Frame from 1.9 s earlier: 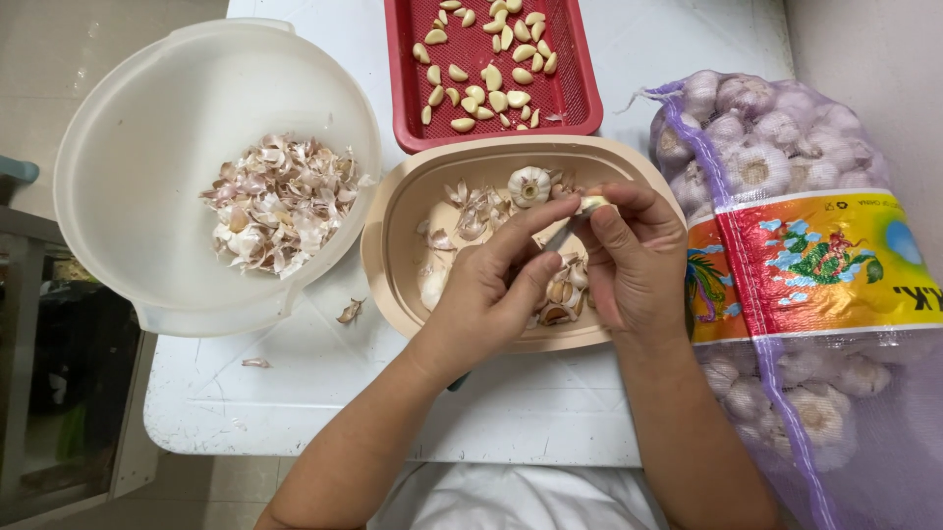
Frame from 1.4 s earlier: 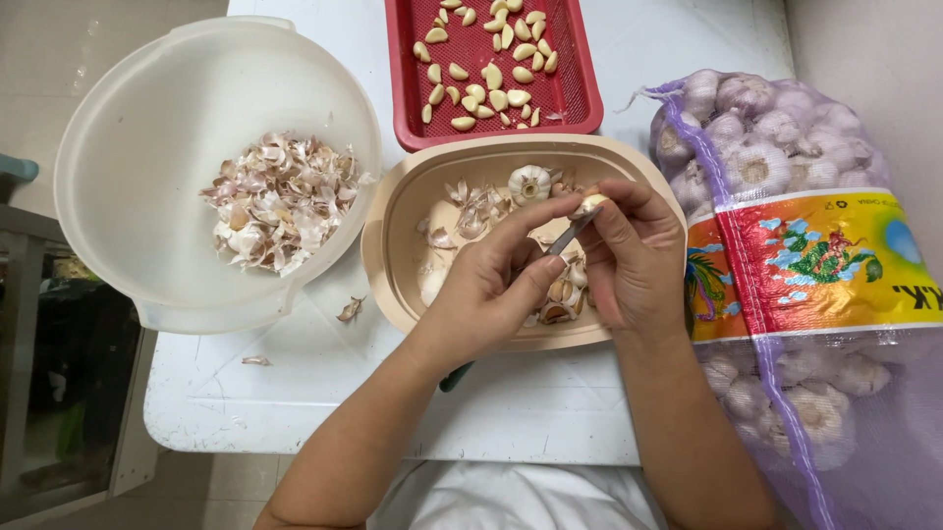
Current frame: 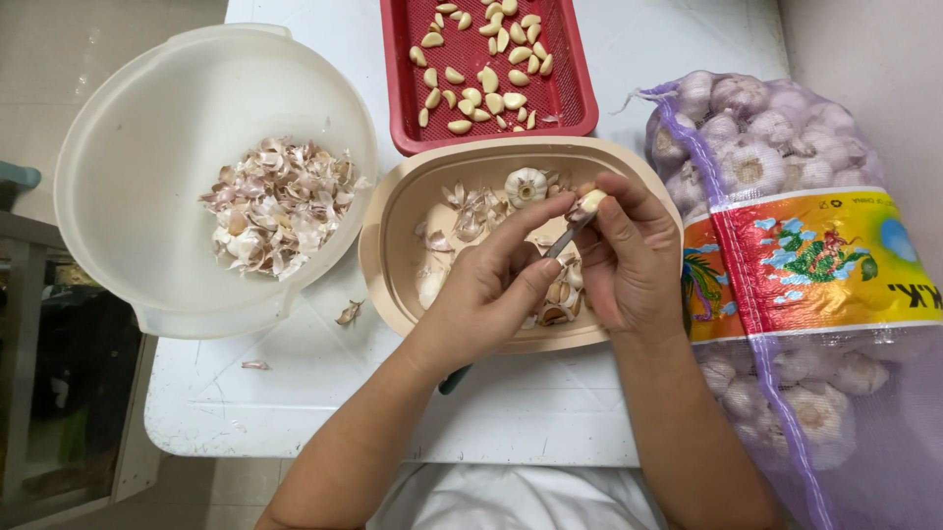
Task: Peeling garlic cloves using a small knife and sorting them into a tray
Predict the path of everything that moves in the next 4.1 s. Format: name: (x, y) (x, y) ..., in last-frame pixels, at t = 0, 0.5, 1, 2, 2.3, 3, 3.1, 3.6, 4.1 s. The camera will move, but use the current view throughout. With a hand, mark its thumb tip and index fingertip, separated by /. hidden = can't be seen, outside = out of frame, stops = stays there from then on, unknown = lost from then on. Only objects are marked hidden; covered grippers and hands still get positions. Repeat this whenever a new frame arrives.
small knife with green handle: (517, 291) (514, 288) (517, 294) (502, 273) (506, 279) (510, 275) (508, 274) (512, 280) (516, 281)
left hand: (552, 263)/(569, 201) (549, 259)/(570, 203) (547, 257)/(564, 198) (528, 231)/(546, 187) (550, 264)/(555, 209) (552, 254)/(572, 217) (545, 255)/(564, 222) (556, 271)/(570, 213) (557, 266)/(581, 218)
right hand: (608, 205)/(602, 182) (605, 207)/(603, 187) (596, 209)/(599, 190) (593, 208)/(589, 182) (597, 199)/(588, 177) (593, 205)/(575, 179) (590, 206)/(573, 180) (599, 202)/(578, 181) (595, 204)/(572, 186)

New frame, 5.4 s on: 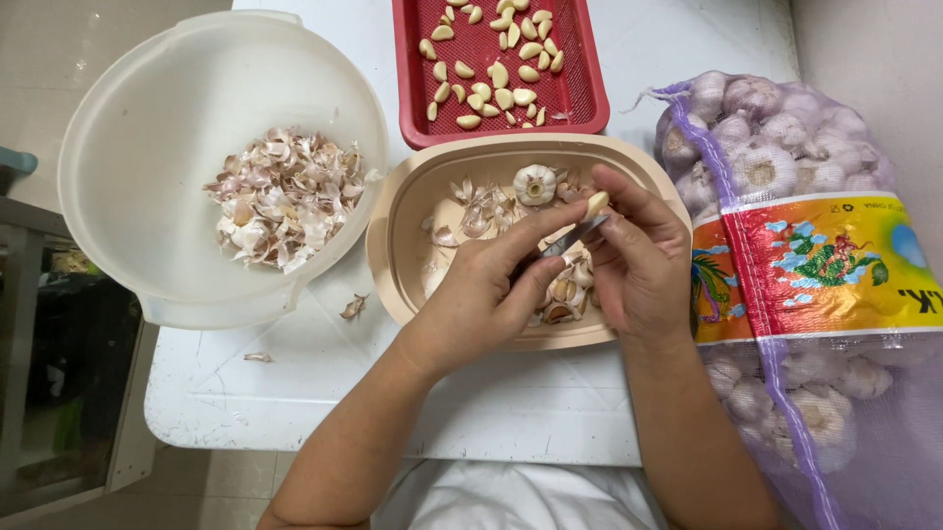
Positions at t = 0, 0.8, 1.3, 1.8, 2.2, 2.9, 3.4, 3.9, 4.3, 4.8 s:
small knife with green handle: (516, 275) (511, 277) (518, 290) (521, 281) (515, 289) (519, 285) (522, 286) (519, 295) (525, 282) (527, 280)
left hand: (561, 257)/(590, 201) (553, 253)/(581, 211) (559, 257)/(581, 207) (561, 253)/(588, 203) (550, 249)/(575, 196) (562, 260)/(588, 212) (568, 262)/(599, 210) (546, 246)/(574, 201) (566, 255)/(585, 202) (565, 241)/(593, 198)

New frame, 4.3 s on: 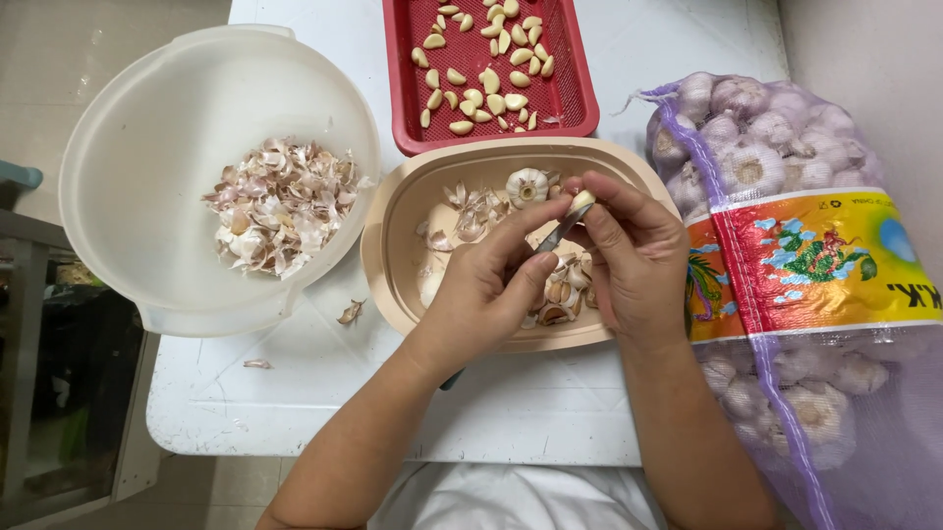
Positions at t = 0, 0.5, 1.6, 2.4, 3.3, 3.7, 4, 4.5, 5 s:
small knife with green handle: (514, 283) (515, 280) (508, 296) (502, 287) (508, 292) (509, 291) (511, 295) (498, 296) (445, 262)
left hand: (553, 255)/(571, 202) (552, 241)/(578, 198) (544, 254)/(557, 197) (532, 242)/(552, 196) (547, 257)/(568, 203) (543, 248)/(572, 204) (547, 258)/(567, 199) (533, 242)/(557, 193) (477, 206)/(491, 171)
right hand: (590, 208)/(592, 177) (584, 209)/(587, 178) (590, 212)/(602, 166) (598, 214)/(616, 158) (590, 212)/(608, 165) (586, 215)/(610, 169) (587, 211)/(606, 167) (586, 210)/(602, 166) (544, 46)/(523, 30)

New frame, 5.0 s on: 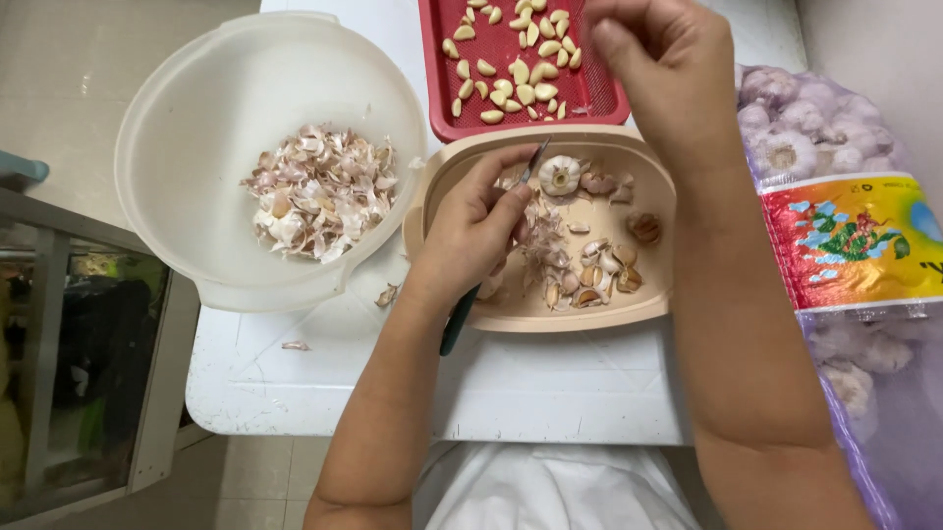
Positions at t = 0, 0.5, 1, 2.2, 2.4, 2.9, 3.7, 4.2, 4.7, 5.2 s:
small knife with green handle: (494, 243) (500, 244) (523, 261) (545, 246) (545, 245) (548, 243) (521, 235) (519, 226) (544, 245) (548, 237)
garlic clove with pinkish skin: hidden hidden (588, 196) (602, 185) (599, 184) (593, 186) (591, 183) (614, 177) (596, 193) (589, 189)
left hand: (528, 187)/(539, 153) (530, 195)/(541, 166) (564, 220)/(579, 178) (582, 226)/(599, 175) (584, 224)/(598, 184) (589, 222)/(596, 189) (531, 177)/(536, 155) (545, 197)/(534, 164) (592, 219)/(599, 169) (580, 214)/(594, 184)
right hand: (599, 31)/(582, 15) (576, 251)/(575, 241) (582, 193)/(567, 152) (589, 188)/(600, 155) (588, 189)/(596, 155) (588, 188)/(592, 157) (593, 189)/(595, 161) (611, 184)/(613, 147) (582, 198)/(596, 163) (582, 194)/(593, 170)

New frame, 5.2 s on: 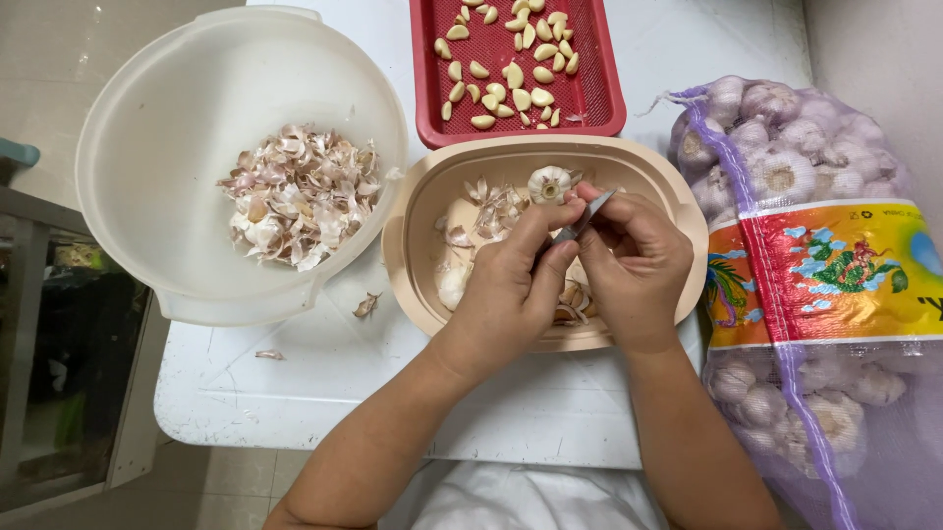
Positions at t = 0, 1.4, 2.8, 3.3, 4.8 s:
small knife with green handle: (533, 264) (523, 268) (528, 287) (529, 285) (521, 286)
garlic clove with pinkish skin: (581, 211) (583, 204) (602, 214) (600, 216) (593, 208)
right hand: (573, 215)/(586, 192) (581, 214)/(594, 177) (604, 219)/(599, 197) (605, 223)/(599, 197) (600, 212)/(605, 186)

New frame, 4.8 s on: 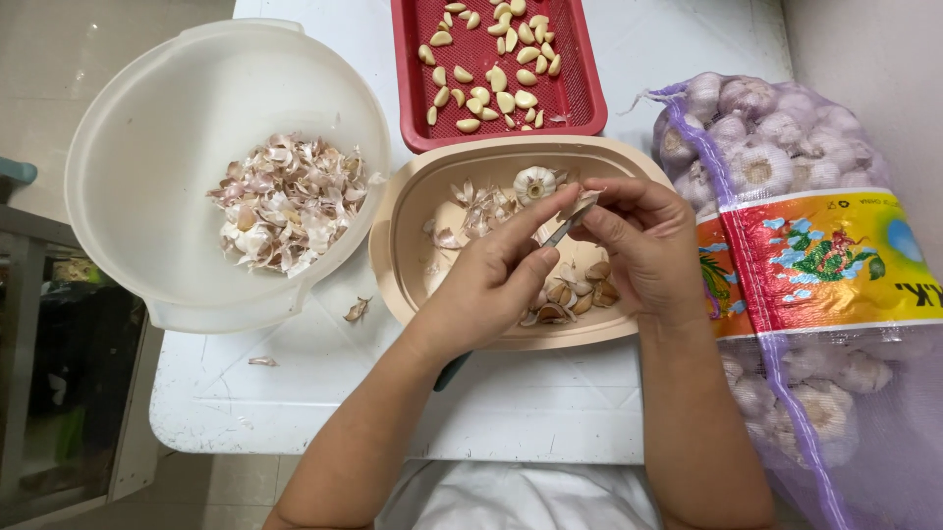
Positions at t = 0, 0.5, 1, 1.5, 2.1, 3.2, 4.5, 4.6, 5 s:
garlic clove with pinkish skin: (582, 206) (577, 215) (586, 214) (589, 212) (590, 203) (586, 207) (587, 195) (592, 191) (603, 177)
right hand: (588, 209)/(593, 184) (575, 212)/(590, 191) (593, 219)/(599, 193) (595, 210)/(599, 197) (605, 193)/(600, 186) (602, 201)/(597, 199) (591, 202)/(596, 175) (599, 198)/(605, 169) (621, 187)/(619, 161)

